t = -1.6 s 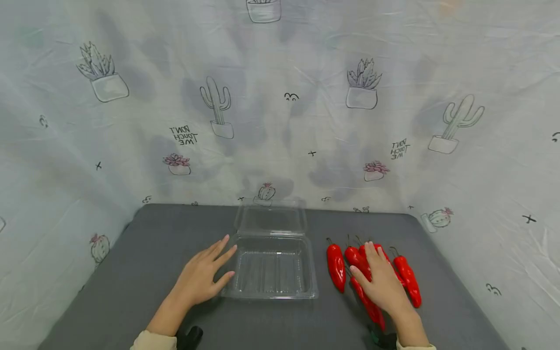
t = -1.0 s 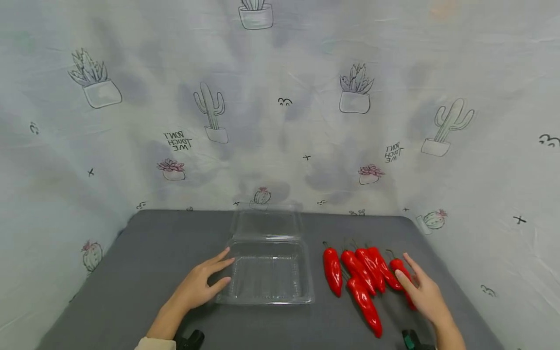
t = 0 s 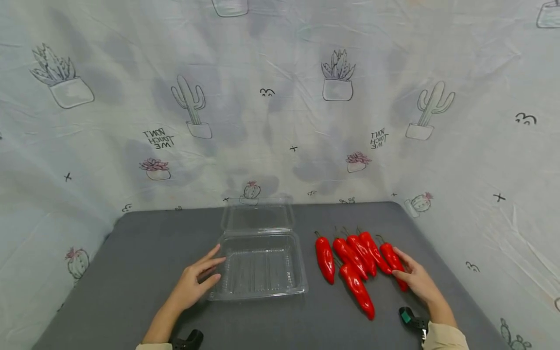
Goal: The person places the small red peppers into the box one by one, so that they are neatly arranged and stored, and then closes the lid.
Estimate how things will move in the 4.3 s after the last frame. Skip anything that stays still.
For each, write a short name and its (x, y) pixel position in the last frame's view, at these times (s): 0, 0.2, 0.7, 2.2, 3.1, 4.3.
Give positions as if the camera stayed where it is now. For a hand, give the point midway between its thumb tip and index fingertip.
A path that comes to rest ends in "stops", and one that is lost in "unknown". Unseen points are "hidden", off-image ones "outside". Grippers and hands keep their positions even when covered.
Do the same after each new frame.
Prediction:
small red pepper: (394, 265) (395, 266) (401, 265) (337, 247) (292, 254) (262, 275)
right hand: (391, 261) (391, 261) (397, 261) (338, 249) (291, 251) (256, 277)

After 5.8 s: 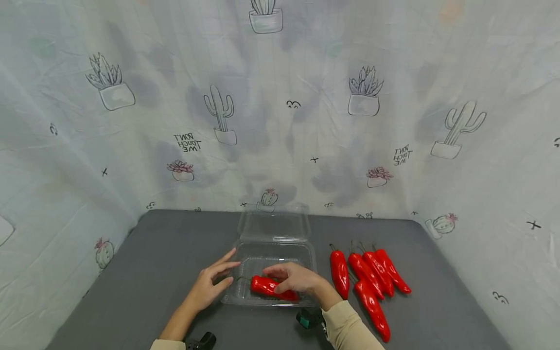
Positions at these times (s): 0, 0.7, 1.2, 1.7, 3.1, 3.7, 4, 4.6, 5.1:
right hand: (265, 283) (274, 262) (309, 251) (345, 248) (392, 264) (389, 265) (389, 266) (393, 265) (394, 260)

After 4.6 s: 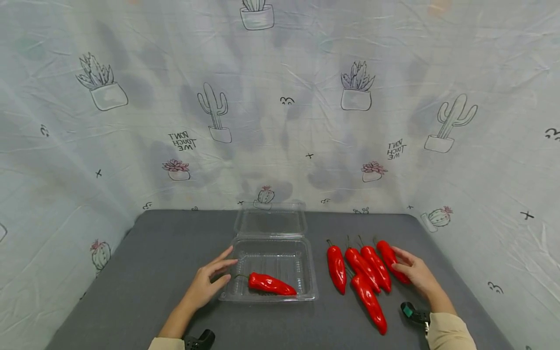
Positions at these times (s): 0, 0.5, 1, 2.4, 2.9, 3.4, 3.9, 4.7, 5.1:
small red pepper: (392, 262) (391, 257) (383, 252) (327, 256) (301, 260) (282, 257) (273, 261) (273, 268) (273, 269)
right hand: (390, 258) (390, 253) (383, 248) (329, 255) (300, 257) (279, 255) (270, 260) (268, 269) (268, 271)

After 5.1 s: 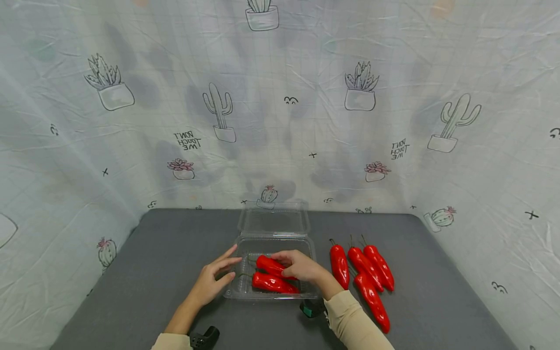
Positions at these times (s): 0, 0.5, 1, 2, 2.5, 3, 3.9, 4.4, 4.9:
right hand: (272, 269) (271, 271) (271, 268) (272, 267) (272, 258) (276, 252) (326, 246) (358, 245) (376, 249)

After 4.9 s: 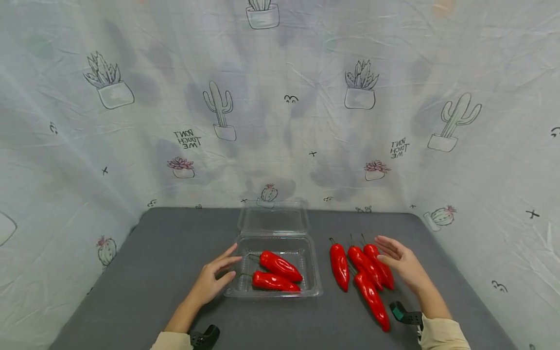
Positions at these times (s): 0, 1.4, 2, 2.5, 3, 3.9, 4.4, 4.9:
small red pepper: (380, 265) (380, 265) (380, 265) (381, 261) (375, 255) (343, 247) (324, 246) (310, 244)
right hand: (376, 248) (377, 261) (378, 261) (381, 256) (375, 249) (341, 242) (321, 241) (307, 239)

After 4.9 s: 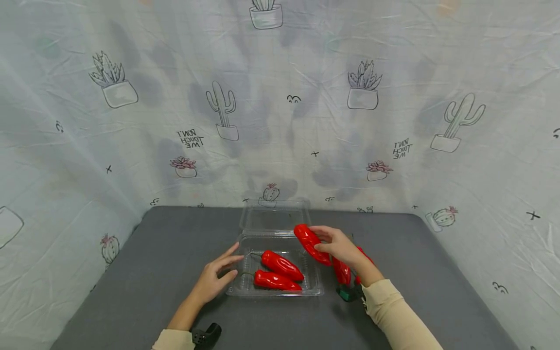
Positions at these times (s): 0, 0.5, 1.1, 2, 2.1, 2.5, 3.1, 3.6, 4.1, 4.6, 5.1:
small red pepper: (312, 244) (301, 245) (291, 248) (290, 251) (290, 254) stops
right hand: (309, 239) (297, 240) (286, 245) (284, 250) (284, 252) (283, 256) (284, 249) (295, 244) (327, 240) (350, 248) (364, 257)

